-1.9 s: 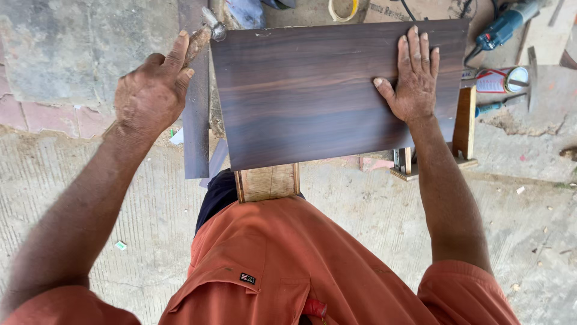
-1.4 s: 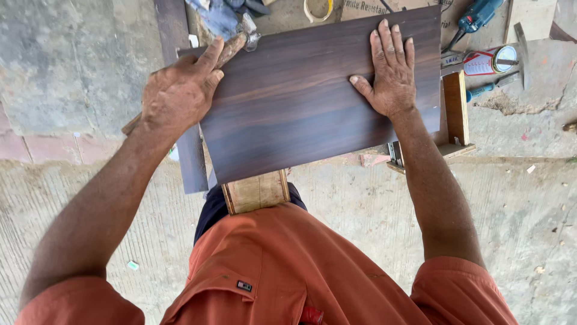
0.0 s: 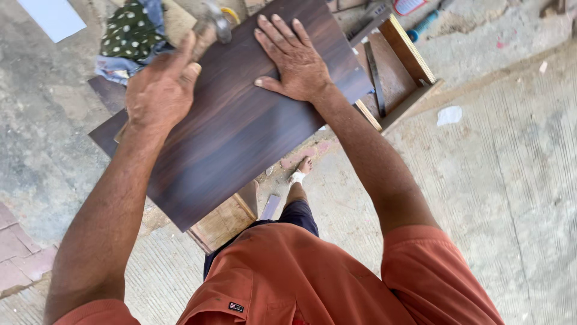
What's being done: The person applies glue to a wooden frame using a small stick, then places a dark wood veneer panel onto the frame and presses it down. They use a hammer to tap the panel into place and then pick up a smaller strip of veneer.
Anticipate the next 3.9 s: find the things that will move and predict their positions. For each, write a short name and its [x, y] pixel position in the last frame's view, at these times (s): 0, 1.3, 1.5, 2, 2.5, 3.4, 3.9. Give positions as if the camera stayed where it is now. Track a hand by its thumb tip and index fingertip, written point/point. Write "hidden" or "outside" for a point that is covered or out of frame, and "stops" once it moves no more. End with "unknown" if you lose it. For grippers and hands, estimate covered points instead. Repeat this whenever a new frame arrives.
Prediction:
hammer with wooden handle: [197, 49] outside outside outside [289, 5] [302, 53] [290, 75]
left hand: [201, 72]/[187, 33] [262, 10]/outside [266, 7]/outside [269, 16]/outside [283, 33]/outside [295, 73]/[300, 36] [286, 87]/[284, 55]
right hand: [252, 84]/[258, 28] [261, 49]/outside [259, 49]/outside [299, 37]/outside [319, 42]/[344, 4] [325, 66]/[347, 35] [331, 56]/[350, 30]

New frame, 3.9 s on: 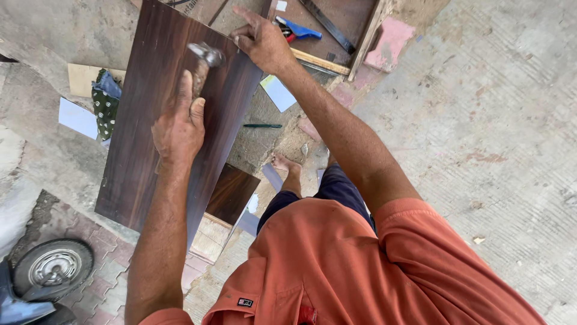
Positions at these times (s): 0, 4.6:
hammer with wooden handle: [197, 83] [272, 162]
left hand: [200, 96]/[180, 70] [281, 159]/[272, 148]
right hand: [232, 37]/outside [256, 34]/[253, 26]

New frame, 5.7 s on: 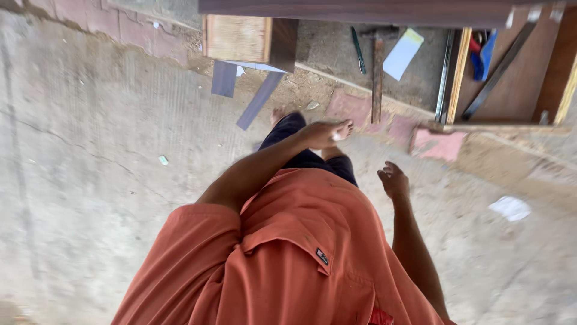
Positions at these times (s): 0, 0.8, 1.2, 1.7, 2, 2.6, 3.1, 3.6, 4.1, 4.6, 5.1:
notched dark veneer strip: hidden [274, 142] [274, 142] [274, 142] [274, 142] [274, 140] [224, 171] [197, 68] [197, 45] [197, 53] [199, 60]
left hand: [340, 143]/[358, 117] [215, 130]/[214, 121] [205, 156]/[204, 149] [221, 149]/[219, 148] [248, 146]/[245, 146] [260, 144]/[259, 147] [189, 172]/[188, 172] [103, 56]/[102, 58] [105, 18]/[105, 15] [104, 31]/[101, 29] [104, 34]/[101, 34]
right hand: [375, 167]/[385, 156] [300, 189]/[308, 178] [288, 184]/[297, 173] [263, 211]/[285, 194] [277, 211]/[292, 198] [276, 203]/[288, 195] [267, 166]/[271, 158] [295, 90]/[315, 69] [297, 64]/[314, 48] [294, 64]/[307, 49] [295, 69]/[305, 56]

